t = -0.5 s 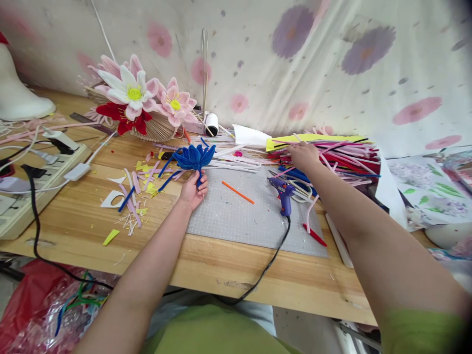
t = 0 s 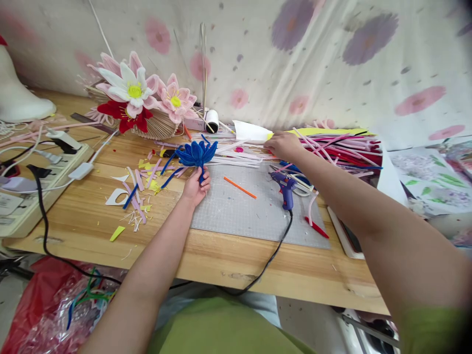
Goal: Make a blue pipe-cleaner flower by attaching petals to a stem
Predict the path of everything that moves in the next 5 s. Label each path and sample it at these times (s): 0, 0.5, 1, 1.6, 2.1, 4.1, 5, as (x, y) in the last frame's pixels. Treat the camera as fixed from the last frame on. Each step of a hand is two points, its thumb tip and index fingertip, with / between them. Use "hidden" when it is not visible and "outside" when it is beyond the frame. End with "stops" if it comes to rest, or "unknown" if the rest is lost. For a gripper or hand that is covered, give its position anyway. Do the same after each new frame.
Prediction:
blue pipe-cleaner flower: (197, 154) (195, 154) (193, 156) (199, 159) (204, 159) (192, 159) (190, 162)
pale pink pipe cleaner: hidden hidden (216, 230) (229, 222) (228, 227) (195, 232) (193, 230)
pale pink pipe cleaner: hidden hidden (208, 231) (222, 225) (231, 231) (239, 190) (225, 152)
left hand: (202, 167)/(206, 169) (201, 167)/(204, 169) (199, 169)/(197, 176) (204, 171)/(207, 174) (210, 173)/(213, 175) (204, 171)/(205, 173) (206, 171)/(207, 174)
right hand: (269, 146)/(267, 149) (223, 144)/(221, 140) (190, 168)/(191, 167) (224, 174)/(227, 166) (219, 180)/(217, 163) (324, 125)/(321, 127) (235, 163)/(235, 166)

